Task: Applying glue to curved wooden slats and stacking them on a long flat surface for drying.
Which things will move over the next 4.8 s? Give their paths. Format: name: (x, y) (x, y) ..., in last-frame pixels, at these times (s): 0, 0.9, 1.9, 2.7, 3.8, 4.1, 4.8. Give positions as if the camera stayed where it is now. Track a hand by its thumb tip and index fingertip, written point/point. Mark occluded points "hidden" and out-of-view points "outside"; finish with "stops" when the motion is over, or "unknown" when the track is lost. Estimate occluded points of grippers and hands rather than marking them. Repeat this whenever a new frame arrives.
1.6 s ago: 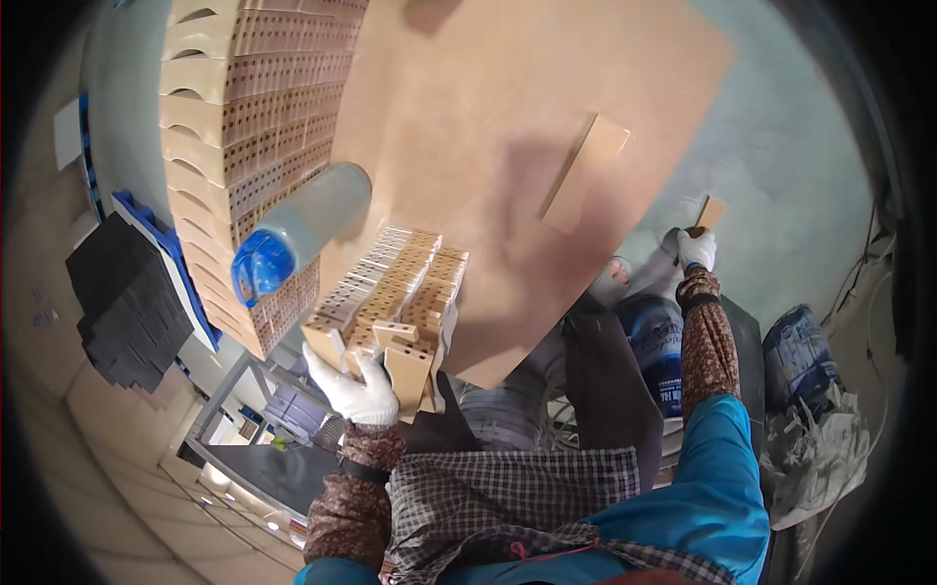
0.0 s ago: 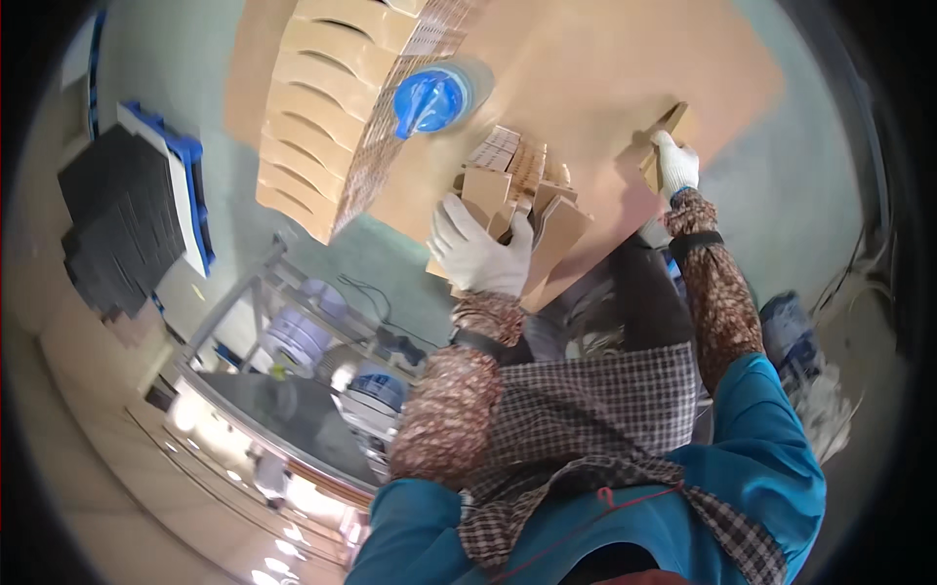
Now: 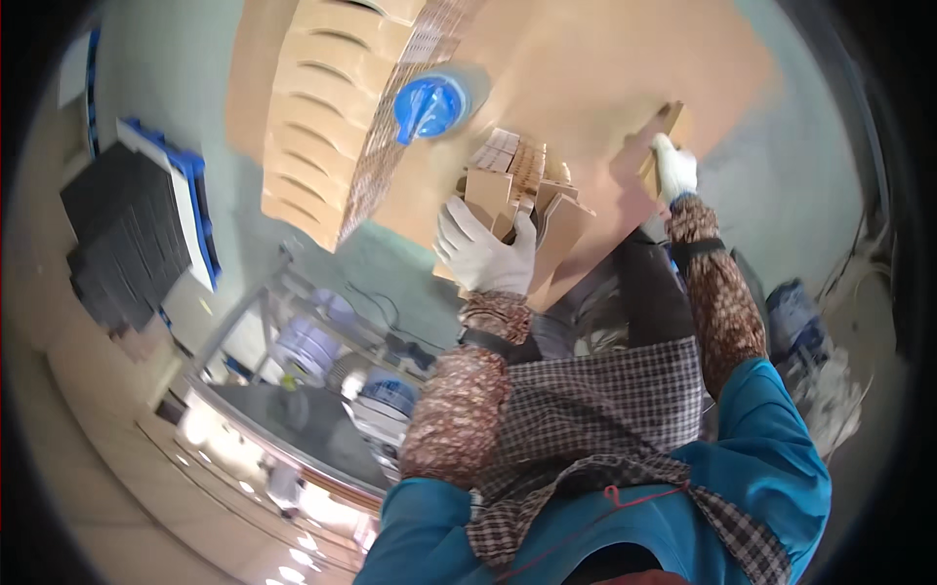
small bunch of curved wooden slats: (663, 140) (581, 265) (637, 310) (635, 308) (556, 340) (555, 346) (557, 304)
left hand: (518, 212)/(451, 195) (513, 238)/(449, 187) (547, 247)/(502, 201) (524, 251)/(506, 222) (503, 296)/(520, 283) (508, 300)/(522, 289) (542, 323)/(533, 293)
right hand: (650, 139)/(658, 148) (543, 270)/(571, 253) (570, 304)/(590, 292) (570, 306)/(588, 293) (526, 325)/(531, 291) (534, 331)/(522, 296) (554, 275)/(562, 248)

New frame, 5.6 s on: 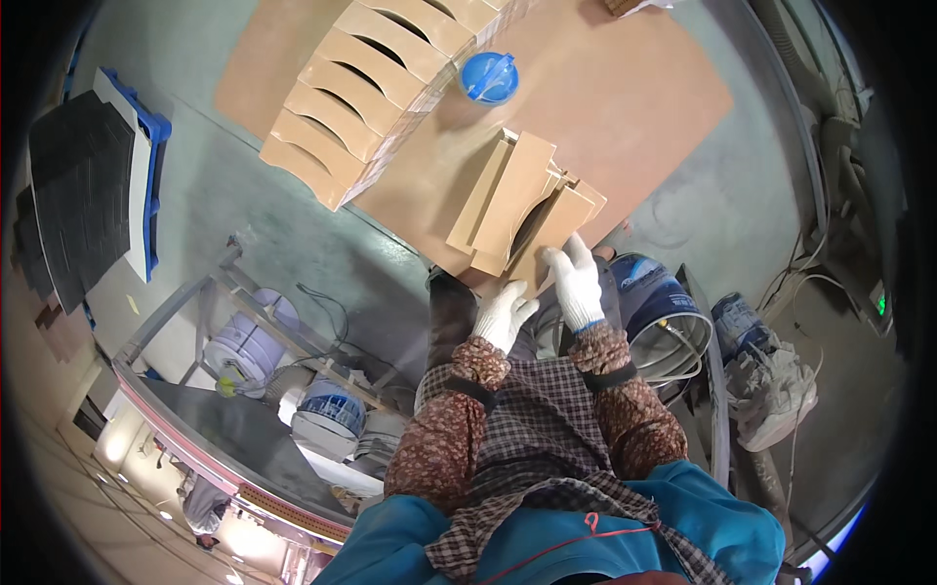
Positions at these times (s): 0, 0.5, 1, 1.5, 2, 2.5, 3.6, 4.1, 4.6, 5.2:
small bunch of curved wooden slats: (555, 238) (557, 251) (557, 251) (559, 296) (550, 288) (571, 308) (477, 512) (348, 516) (270, 497) (153, 450)
stack of white-edged curved wooden slats: (539, 224) (558, 253) (587, 270) (576, 267) (580, 261) (597, 284) (564, 337) (407, 375) (297, 380) (179, 379)
left hand: (515, 285)/(516, 273) (487, 271)/(498, 263) (510, 279)/(523, 272) (515, 305)/(531, 296) (512, 261)/(532, 253) (532, 286)/(547, 282) (457, 350)/(479, 331) (345, 433)/(360, 410) (279, 445)/(282, 427) (200, 434)/(194, 417)
right hand: (551, 250)/(550, 231) (595, 154)/(584, 159) (607, 189)/(596, 181) (631, 222)/(617, 211) (636, 231)/(621, 221) (652, 258)/(635, 249) (572, 318)/(561, 275) (373, 355)/(361, 317) (264, 374)/(255, 348) (134, 350)/(140, 359)

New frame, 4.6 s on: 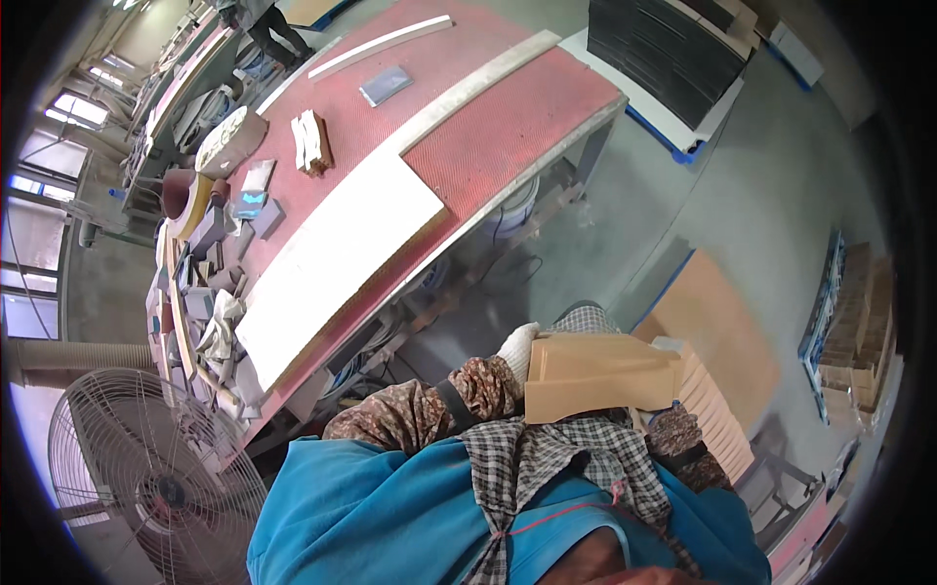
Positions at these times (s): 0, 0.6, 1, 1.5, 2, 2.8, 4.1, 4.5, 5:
small bunch of curved wooden slats: (600, 393) (600, 181) (587, 132) (592, 125) (580, 47) (574, 53) (530, 49) (502, 61) (492, 95)
stack of white-edged curved wooden slats: (600, 370) (594, 184) (581, 140) (582, 137) (590, 96) (594, 103) (551, 105) (532, 108) (538, 104)
left hand: (535, 320)/(558, 335) (521, 169)/(546, 180) (534, 148)/(553, 151) (527, 145)/(558, 165) (604, 97)/(550, 72) (599, 88)/(559, 68) (544, 72)/(542, 68) (510, 75)/(507, 91) (515, 109)/(501, 124)
right hand: (624, 360)/(623, 337) (641, 163)/(620, 148) (578, 114)/(564, 115) (568, 109)/(558, 108) (565, 107)/(557, 103) (563, 219)/(550, 211) (563, 136)/(563, 163) (555, 122)/(555, 144) (572, 100)/(587, 90)

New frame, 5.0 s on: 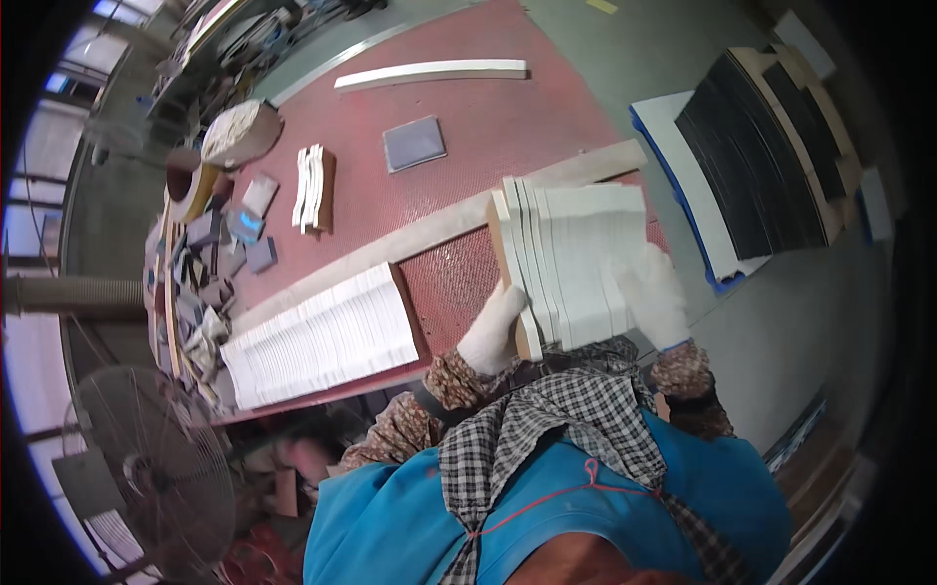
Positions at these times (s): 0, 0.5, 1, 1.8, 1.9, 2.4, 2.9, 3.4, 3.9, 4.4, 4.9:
stack of white-edged curved wooden slats: (571, 263) (568, 270) (521, 277) (485, 282) (486, 283) (477, 283) (479, 283) (471, 281) stops
left hand: (533, 291)/(520, 268) (527, 289)/(493, 270) (497, 299)/(451, 290) (466, 349)/(444, 304) (459, 344)/(439, 296) (444, 366)/(428, 316) (466, 369)/(445, 311) (479, 348)/(449, 291) (488, 339)/(452, 287) (503, 329)/(478, 282) (528, 324)/(503, 271)
right hand: (613, 271)/(640, 250) (606, 263)/(627, 245) (560, 281)/(568, 257) (550, 330)/(536, 264) (547, 328)/(534, 265) (542, 326)/(528, 267) (538, 325)/(529, 259) (535, 326)/(527, 263) (525, 326)/(522, 265) (524, 326)/(525, 268) (533, 325)/(523, 265)

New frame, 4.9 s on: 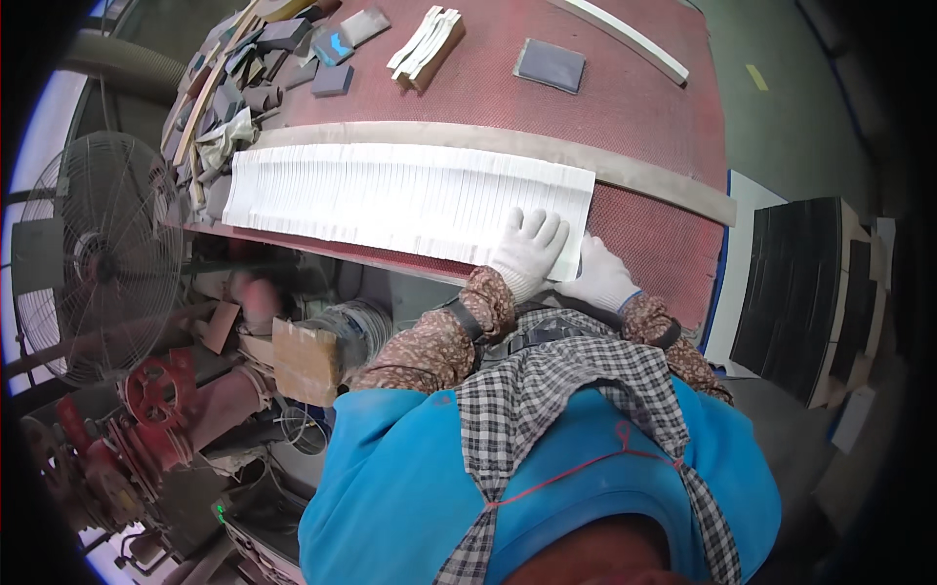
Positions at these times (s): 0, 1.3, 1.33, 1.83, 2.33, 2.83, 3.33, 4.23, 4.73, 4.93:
stack of white-edged curved wooden slats: (533, 214) (530, 220) (530, 220) (530, 216) (530, 216) (541, 218) (540, 198) (574, 168) hidden hidden
left hand: (556, 286)/(566, 225) (480, 276)/(485, 207) (486, 280)/(491, 210) (526, 279)/(531, 216) (527, 279)/(537, 217) (517, 271)/(531, 210) (523, 225)/(530, 166) (574, 221)/(595, 177) (463, 452)/(500, 459) (438, 465)/(463, 470)
right hand: (561, 291)/(581, 232) (568, 260)/(582, 227) (569, 268)/(583, 230) (551, 286)/(577, 252) (547, 288)/(576, 253) (541, 280)/(570, 249) (476, 359)/(501, 360) (355, 371)/(354, 365) (329, 398)/(328, 391) (333, 403)/(331, 396)

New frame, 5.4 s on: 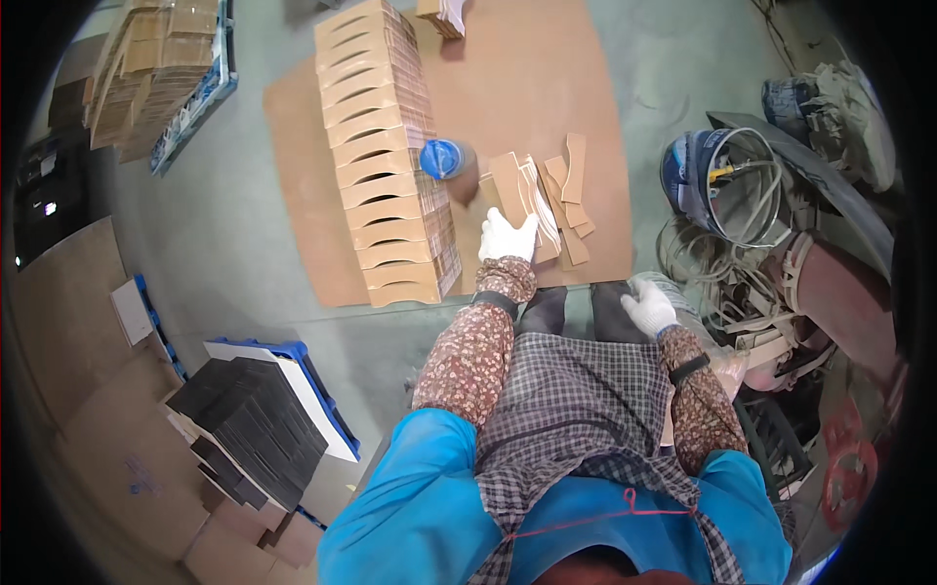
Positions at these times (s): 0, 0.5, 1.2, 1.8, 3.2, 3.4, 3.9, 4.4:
small bunch of curved wooden slats: (559, 190) (553, 193) (552, 198) (555, 189) (560, 175) (591, 162) (597, 151) (580, 164)
left hand: (535, 218)/(495, 216) (533, 225)/(506, 226) (518, 248)/(494, 237) (537, 208)/(471, 196) (535, 209)/(479, 194) stops
right hand: (624, 300)/(632, 284) (555, 215)/(565, 211) (555, 218)/(558, 217) (556, 193)/(567, 190) (565, 194)/(571, 189) (593, 182)/(596, 178) (601, 170)/(613, 154) (586, 185)/(600, 166)

